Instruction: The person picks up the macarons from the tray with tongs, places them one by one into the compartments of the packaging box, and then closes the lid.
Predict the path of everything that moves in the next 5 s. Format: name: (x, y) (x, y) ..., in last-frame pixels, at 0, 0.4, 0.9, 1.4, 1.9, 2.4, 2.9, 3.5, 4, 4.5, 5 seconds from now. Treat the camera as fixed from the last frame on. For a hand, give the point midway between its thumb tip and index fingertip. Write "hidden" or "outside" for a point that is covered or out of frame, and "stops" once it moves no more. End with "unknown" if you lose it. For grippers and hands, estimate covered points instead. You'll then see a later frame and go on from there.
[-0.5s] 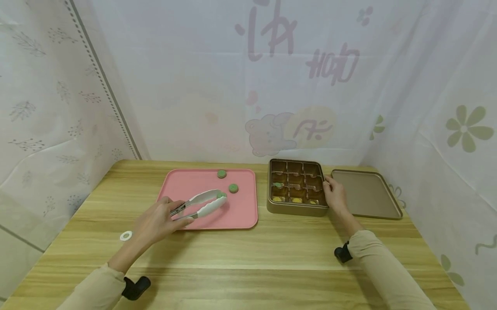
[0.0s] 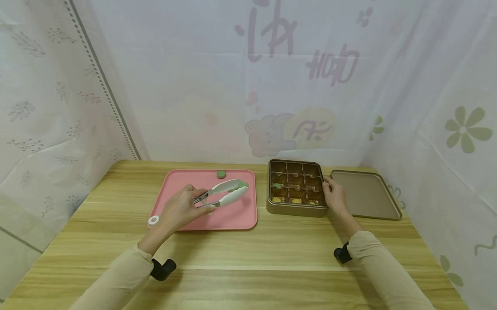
white-tipped metal tongs: (203, 200) (225, 192) (246, 186) (261, 184) (268, 184) (269, 184) (263, 186) (212, 197) (195, 202) (199, 200) (200, 198)
green macaron: (242, 184) (261, 180) (280, 177) (293, 176) (298, 179) hidden hidden (295, 186) stops
left hand: (204, 202) (226, 194) (246, 188) (261, 185) (268, 187) (269, 188) (263, 187) (212, 199) (195, 203) (197, 203) (199, 202)

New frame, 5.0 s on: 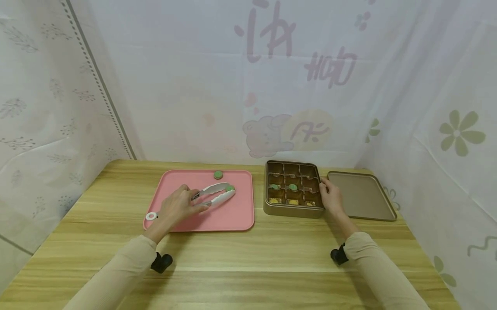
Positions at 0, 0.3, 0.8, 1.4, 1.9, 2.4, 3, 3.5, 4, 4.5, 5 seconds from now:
white-tipped metal tongs: (196, 199) (197, 199) (200, 197) (217, 186) (236, 177) (249, 173) (252, 172) (252, 171) (249, 174) (232, 180) (200, 187)
green macaron: (229, 188) (229, 188) (233, 185) (248, 173) (265, 165) (275, 165) (277, 165) (276, 168) (276, 171) stops
left hand: (196, 202) (196, 203) (201, 200) (217, 186) (236, 179) (247, 177) (250, 178) (250, 179) (247, 179) (231, 182) (201, 190)

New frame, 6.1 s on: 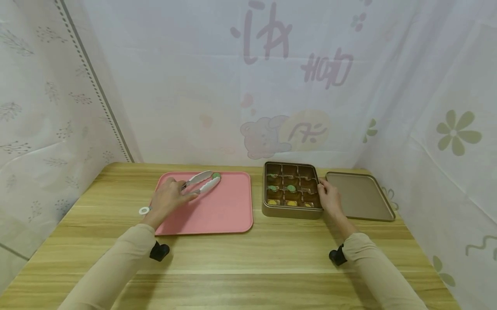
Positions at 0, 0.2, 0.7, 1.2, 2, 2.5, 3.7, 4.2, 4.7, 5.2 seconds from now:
white-tipped metal tongs: (186, 189) (186, 189) (187, 188) (187, 189) (202, 183) (228, 177) (265, 176) (266, 177) (263, 178) (235, 178)
green macaron: (216, 177) (216, 177) (216, 175) (216, 175) (232, 168) (257, 163) (291, 169) (291, 171) (289, 173) (288, 176)
left hand: (183, 192) (184, 191) (185, 193) (186, 194) (203, 184) (228, 177) (262, 181) (263, 181) (263, 179) (237, 180)

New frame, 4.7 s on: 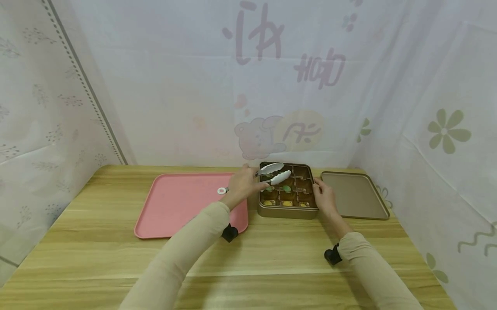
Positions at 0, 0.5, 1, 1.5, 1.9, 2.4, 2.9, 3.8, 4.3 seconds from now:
white-tipped metal tongs: (258, 178) (230, 179) (169, 186) (112, 201) (101, 208) (101, 208) (101, 210) (102, 214) (102, 214)
left hand: (258, 180) (231, 181) (171, 184) (115, 200) (97, 206) (96, 207) (97, 210) (260, 203) (314, 219)
right hand: (309, 181) (309, 181) (309, 181) (309, 181) (309, 181) (309, 181) (311, 181) (369, 195) (384, 210)

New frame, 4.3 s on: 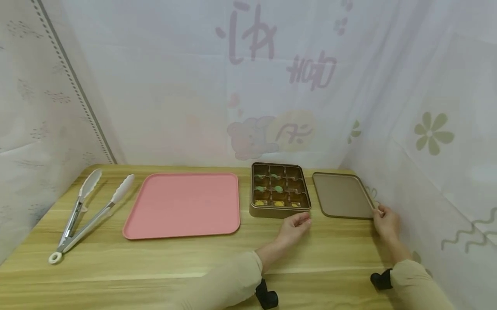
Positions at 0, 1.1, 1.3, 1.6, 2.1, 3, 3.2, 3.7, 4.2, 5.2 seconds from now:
square gold tin lid: (343, 195) (343, 196) (344, 197) (346, 200) (349, 198) (316, 189) (307, 187) (298, 190) (299, 179) (286, 185)
left hand: (305, 219) (321, 208) (325, 208) (325, 215) (325, 206) (280, 188) (271, 187) (261, 188) (256, 178) (248, 180)
right hand: (373, 210) (371, 214) (372, 215) (377, 216) (382, 216) (349, 198) (340, 195) (327, 192) (328, 187) (313, 190)

